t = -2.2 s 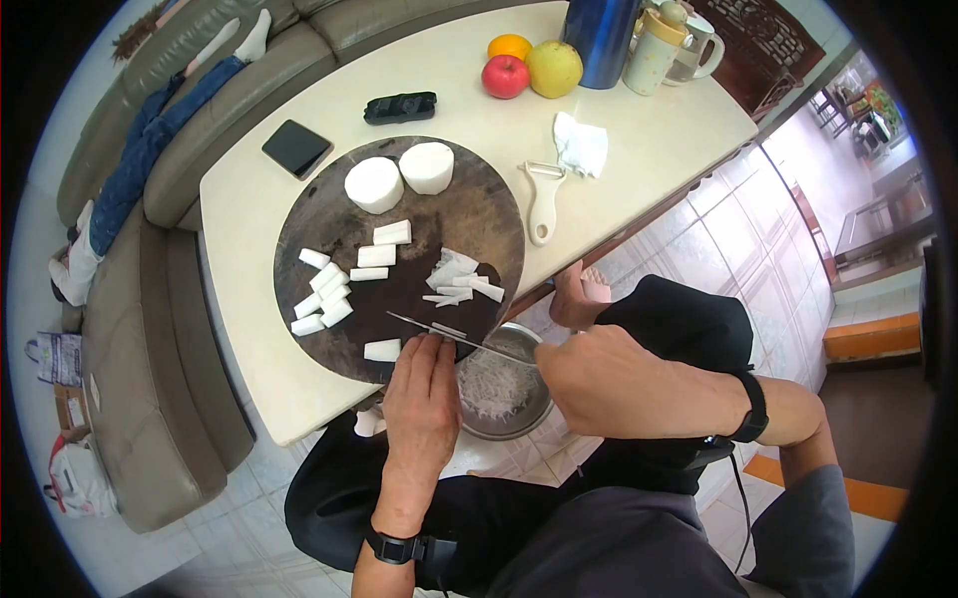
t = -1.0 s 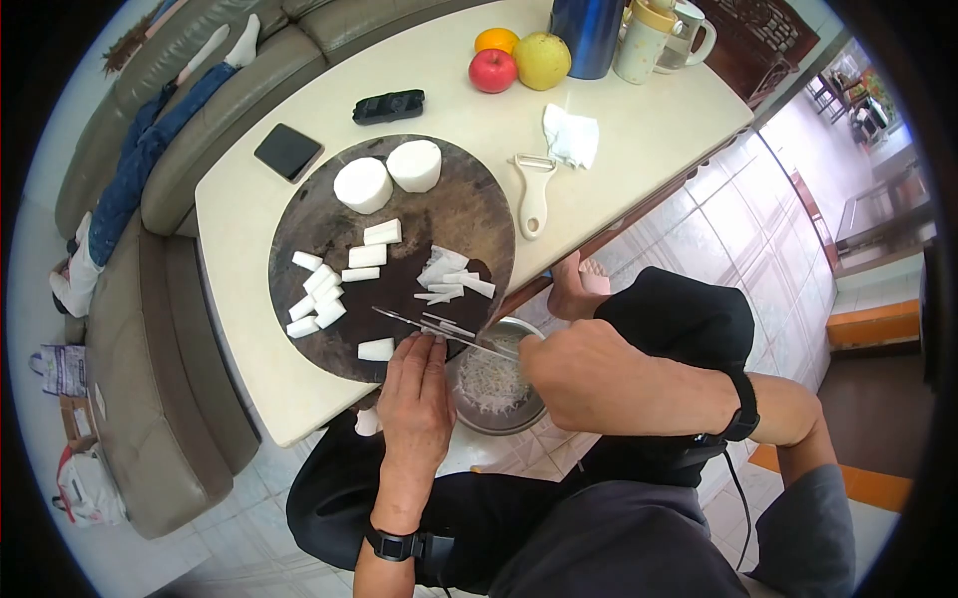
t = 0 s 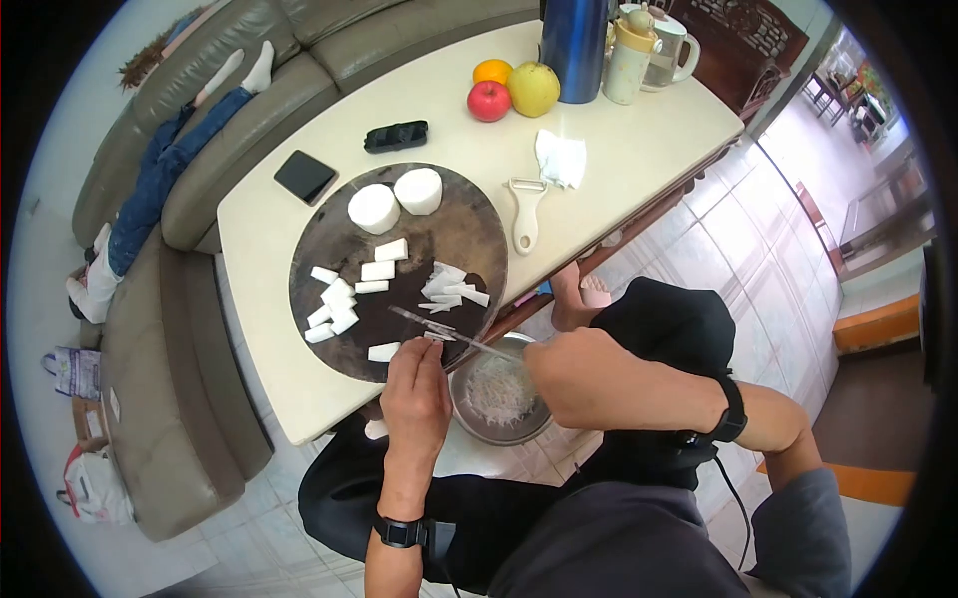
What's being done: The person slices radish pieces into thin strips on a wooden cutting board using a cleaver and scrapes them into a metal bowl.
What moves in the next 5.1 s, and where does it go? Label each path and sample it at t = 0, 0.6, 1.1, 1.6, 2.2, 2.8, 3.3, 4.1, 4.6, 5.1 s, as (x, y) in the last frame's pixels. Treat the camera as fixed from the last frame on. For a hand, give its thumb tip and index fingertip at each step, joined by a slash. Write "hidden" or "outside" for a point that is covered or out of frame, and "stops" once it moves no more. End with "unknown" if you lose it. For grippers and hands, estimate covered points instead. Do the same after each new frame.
steel cleaver with black handle: (458, 335) (556, 327) (568, 351) (578, 347) (566, 346) (481, 355) (470, 361) (465, 349) (438, 353) (512, 341)
thin white radish slice: (439, 335) (453, 344) (496, 387) hidden hidden hidden hidden hidden hidden hidden
thin white radish slice: hidden hidden hidden hidden (452, 325) (443, 344) (444, 344) (445, 345) (451, 345) (452, 341)
left hand: (437, 367)/(436, 344) (457, 368)/(450, 341) (489, 396)/(492, 387) (484, 358)/(484, 345) (445, 337)/(450, 324) (452, 372)/(453, 355) (450, 371)/(449, 355) (449, 373)/(450, 352) (448, 377)/(450, 356) (457, 363)/(455, 346)
right hand: (548, 392)/(552, 380) (604, 391)/(618, 413) (607, 413)/(627, 440) (619, 409)/(637, 434) (610, 410)/(625, 431) (570, 405)/(570, 391) (557, 408)/(555, 395) (558, 400)/(553, 383) (519, 402)/(517, 388) (569, 392)/(592, 405)

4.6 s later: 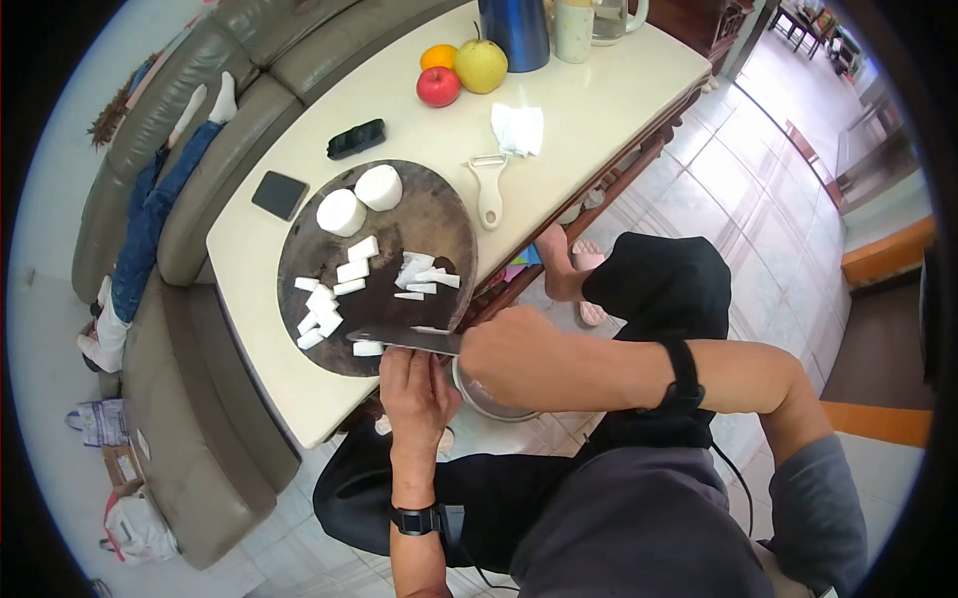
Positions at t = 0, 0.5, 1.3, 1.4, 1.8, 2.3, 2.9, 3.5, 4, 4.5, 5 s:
steel cleaver with black handle: (410, 339) (476, 318) (508, 351) (519, 338) (539, 327) (549, 299) (538, 310) (450, 333) (436, 334) (417, 330) (403, 328)
thin white radish slice: (428, 330) (427, 326) (469, 378) (472, 380) hidden hidden hidden hidden hidden hidden hidden
thin white radish slice: (446, 278) (446, 278) (446, 278) (446, 278) (446, 278) (452, 280) (445, 322) (427, 328) stops
left hand: (431, 361)/(428, 341) (436, 347)/(431, 331) (441, 364)/(452, 350) (449, 365)/(461, 349) (475, 373)/(482, 360) (457, 297)/(452, 272) (451, 332)/(448, 315) (428, 359)/(429, 334) stops
right hand: (497, 378)/(493, 363) (542, 361)/(571, 372) (561, 401)/(574, 416) (569, 389)/(580, 406) (587, 377)/(598, 396) (591, 352)/(598, 371) (582, 361)/(588, 378) (551, 367)/(544, 351) (536, 362)/(528, 344) (514, 359)/(508, 345) (490, 362)/(483, 351)

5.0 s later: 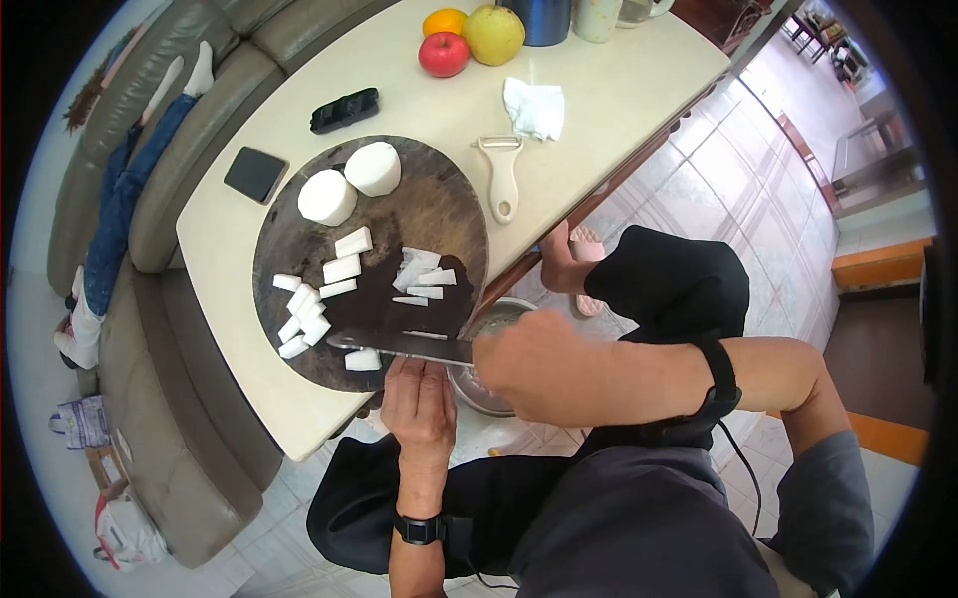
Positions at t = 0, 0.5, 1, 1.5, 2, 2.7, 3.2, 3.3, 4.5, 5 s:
steel cleaver with black handle: (407, 345) (421, 356) (420, 352) (403, 348) (423, 349) (457, 322) (490, 309) (478, 317) (524, 201) (530, 203)
thin white radish slice: (427, 335) (434, 338) (435, 341) (432, 339) (433, 342) (427, 333) hidden hidden (499, 367) (503, 368)
left hand: (437, 367)/(434, 356) (437, 366)/(435, 356) (437, 364)/(434, 355) (439, 365)/(434, 354) (435, 368)/(437, 355) (440, 360)/(422, 342) (411, 330)/(411, 308) (403, 323)/(416, 299) (500, 380)/(497, 354) (500, 377)/(503, 360)
right hand: (510, 384)/(503, 373) (529, 389)/(520, 373) (536, 390)/(529, 373) (507, 388)/(500, 372) (537, 385)/(529, 373) (542, 370)/(557, 366) (562, 367)/(574, 387) (554, 367)/(563, 385) (563, 273)/(567, 293) (570, 272)/(573, 292)

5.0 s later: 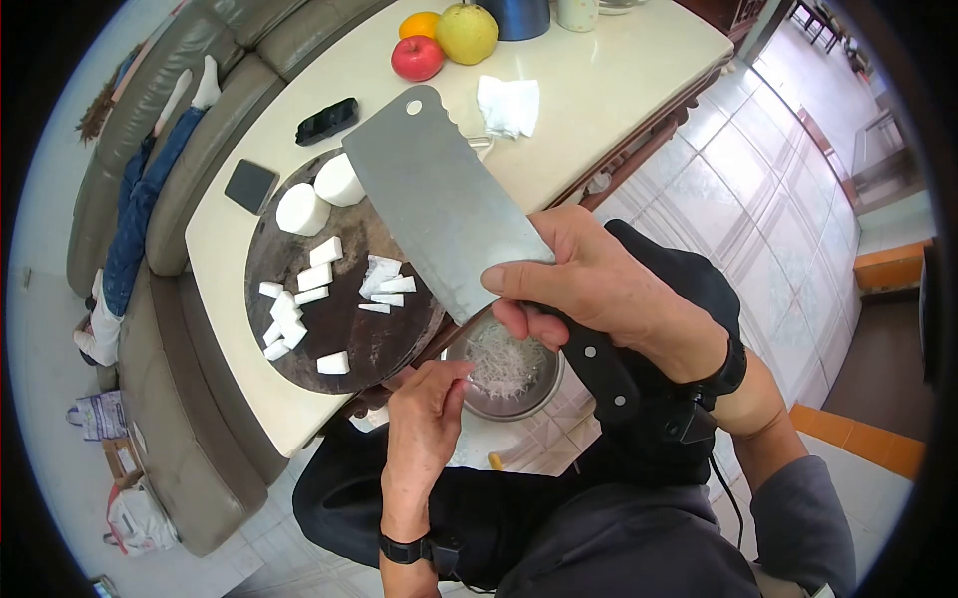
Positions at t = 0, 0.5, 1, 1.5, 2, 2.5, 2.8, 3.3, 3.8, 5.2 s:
steel cleaver with black handle: (446, 209) (435, 206) (429, 238) (389, 327) (410, 361) (365, 342) (383, 355) (363, 339) (391, 290) (414, 261)
thin white radish slice: (374, 308) (374, 308) (385, 310) (392, 348) (396, 345) (395, 341) (395, 345) (399, 343) (390, 346) hidden
left hand: (461, 386)/(463, 368) (373, 327)/(364, 303) (377, 329)/(378, 313) (396, 373)/(392, 356) (400, 377)/(394, 360) (399, 376)/(395, 359) (399, 379)/(394, 359) (399, 372)/(395, 360) (398, 363)/(382, 339) (389, 315)/(389, 298)
right hand: (492, 282)/(501, 302) (499, 290)/(521, 323) (498, 322)/(517, 342) (511, 371)/(509, 352) (531, 405)/(520, 379) (461, 392)/(456, 383) (499, 404)/(494, 388) (463, 392)/(463, 380) (460, 334)/(491, 346) (500, 320)/(513, 319)

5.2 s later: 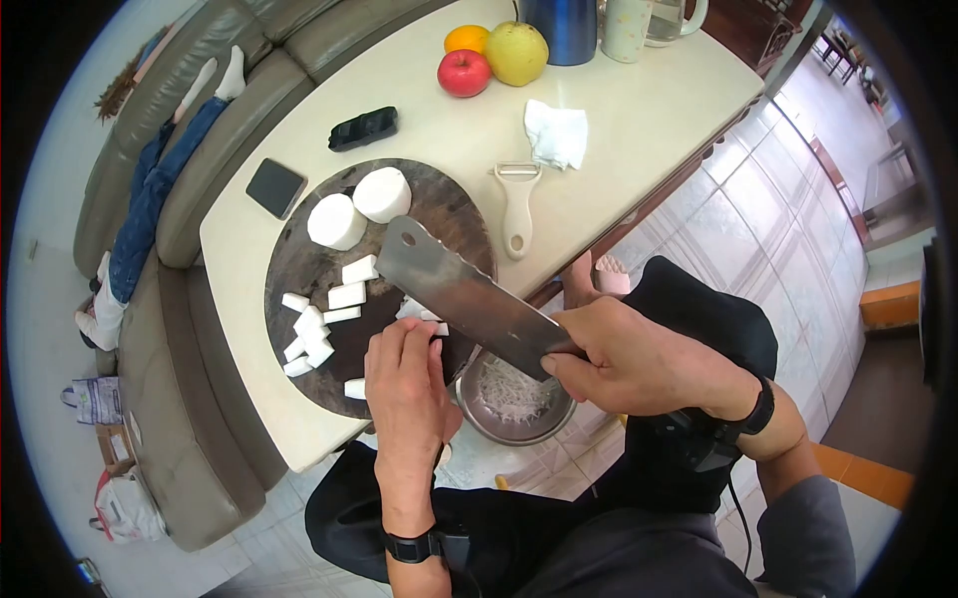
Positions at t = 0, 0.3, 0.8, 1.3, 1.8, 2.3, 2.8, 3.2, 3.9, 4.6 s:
steel cleaver with black handle: (473, 298) (455, 323) (434, 389) (434, 390) (422, 374) (403, 385) (427, 385) (405, 391) (411, 360) (437, 295)
thin white radish slice: (439, 329) (436, 365) (426, 373) (426, 372) (438, 368) (425, 374) (430, 377) (427, 377) (443, 388) (461, 401)
left hand: (430, 345)/(433, 328) (422, 375)/(425, 362) (433, 405)/(429, 386) (429, 408)/(431, 390) (428, 406)/(429, 391) (429, 406)/(431, 392) (428, 407)/(428, 392) (432, 405)/(429, 393) (364, 384)/(371, 351) (447, 407)/(449, 372)
right hand: (560, 366)/(569, 363) (550, 383)/(558, 371) (556, 424)/(554, 408) (553, 427)/(550, 406) (541, 415)/(544, 406) (518, 429)/(514, 409) (552, 427)/(545, 405) (519, 428)/(510, 408) (514, 410)/(557, 428) (523, 361)/(553, 388)

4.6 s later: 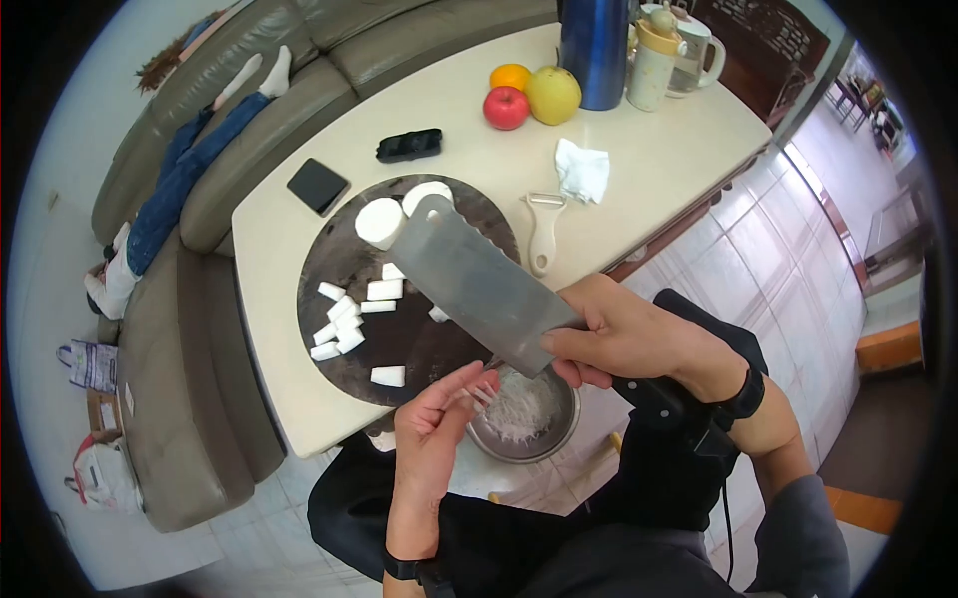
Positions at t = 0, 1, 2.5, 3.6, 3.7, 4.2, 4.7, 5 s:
steel cleaver with black handle: (485, 284) (519, 254) (500, 297) (449, 366) (454, 368) (435, 370) (452, 376) (431, 371)
thin white radish slice: hidden (476, 314) (457, 369) (456, 367) (458, 367) (454, 368) stops
left hand: (471, 394)/(475, 364) (469, 336)/(467, 309) (457, 381)/(455, 359) (455, 405)/(455, 386) (454, 404)/(454, 385) (455, 410)/(460, 386) stops
right hand: (551, 344)/(573, 371) (591, 322)/(613, 347) (582, 349)/(584, 337) (548, 405)/(545, 382) (556, 409)/(557, 390) (530, 412)/(530, 393) (555, 418)/(550, 394) (526, 418)/(522, 400)

